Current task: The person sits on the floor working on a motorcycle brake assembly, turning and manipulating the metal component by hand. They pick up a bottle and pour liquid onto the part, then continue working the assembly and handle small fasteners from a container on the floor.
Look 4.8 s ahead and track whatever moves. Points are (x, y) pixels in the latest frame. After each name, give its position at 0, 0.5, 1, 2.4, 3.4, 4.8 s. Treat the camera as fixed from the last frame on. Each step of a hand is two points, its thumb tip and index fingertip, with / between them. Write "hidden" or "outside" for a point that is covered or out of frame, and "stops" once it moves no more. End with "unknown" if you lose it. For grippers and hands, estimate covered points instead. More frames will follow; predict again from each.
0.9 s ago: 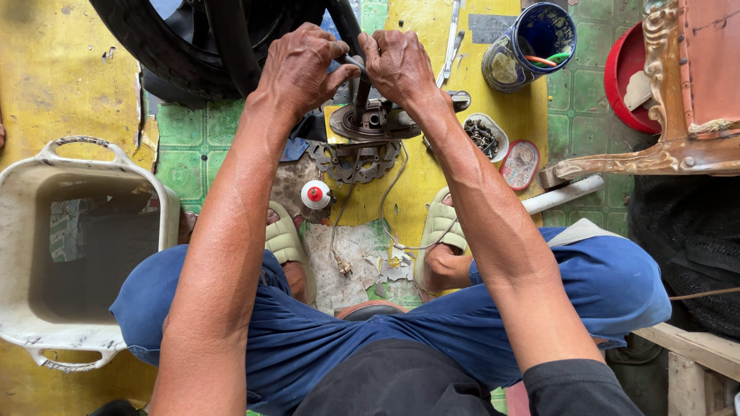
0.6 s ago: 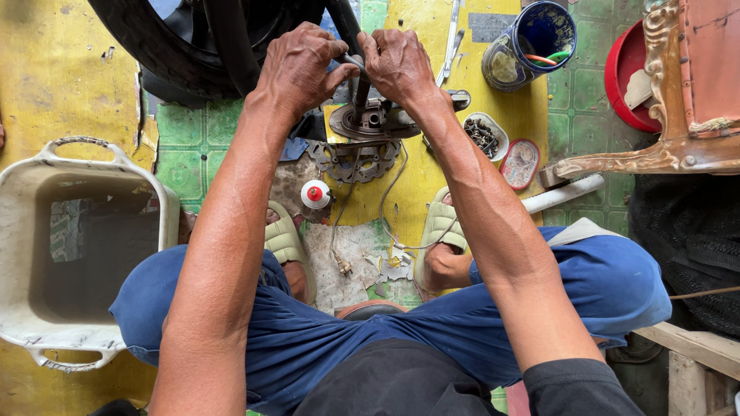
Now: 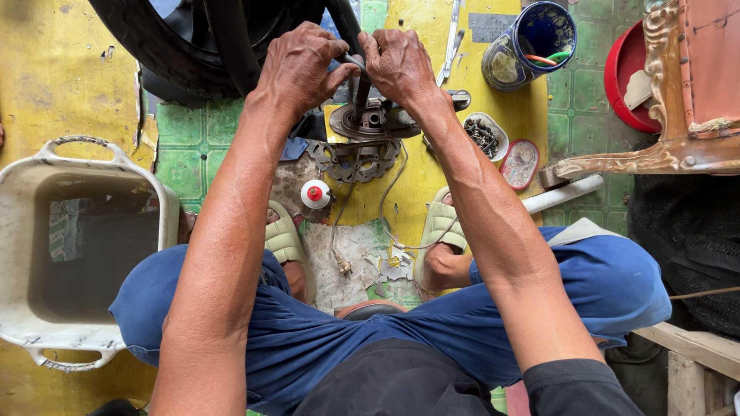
right hand: (363, 34)/(373, 58) (363, 34)/(374, 56) (363, 34)/(374, 57) (364, 32)/(374, 54) (366, 34)/(375, 57) (364, 55)/(366, 39)

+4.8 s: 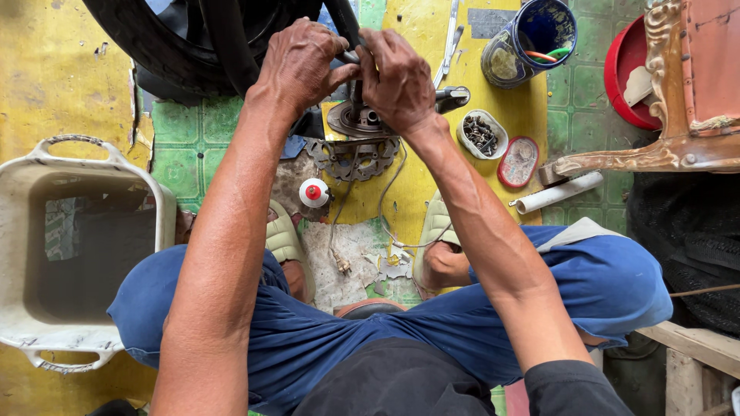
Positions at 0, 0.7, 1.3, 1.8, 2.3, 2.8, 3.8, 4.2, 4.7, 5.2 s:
right hand: (363, 50)/(364, 33) (330, 207)/(321, 159) (296, 207)/(299, 174) (312, 203)/(315, 185) (323, 185)/(317, 183) (325, 172)/(313, 171) (298, 215)/(300, 181) (321, 214)/(314, 175) outside/(366, 0) (345, 13)/(360, 46)

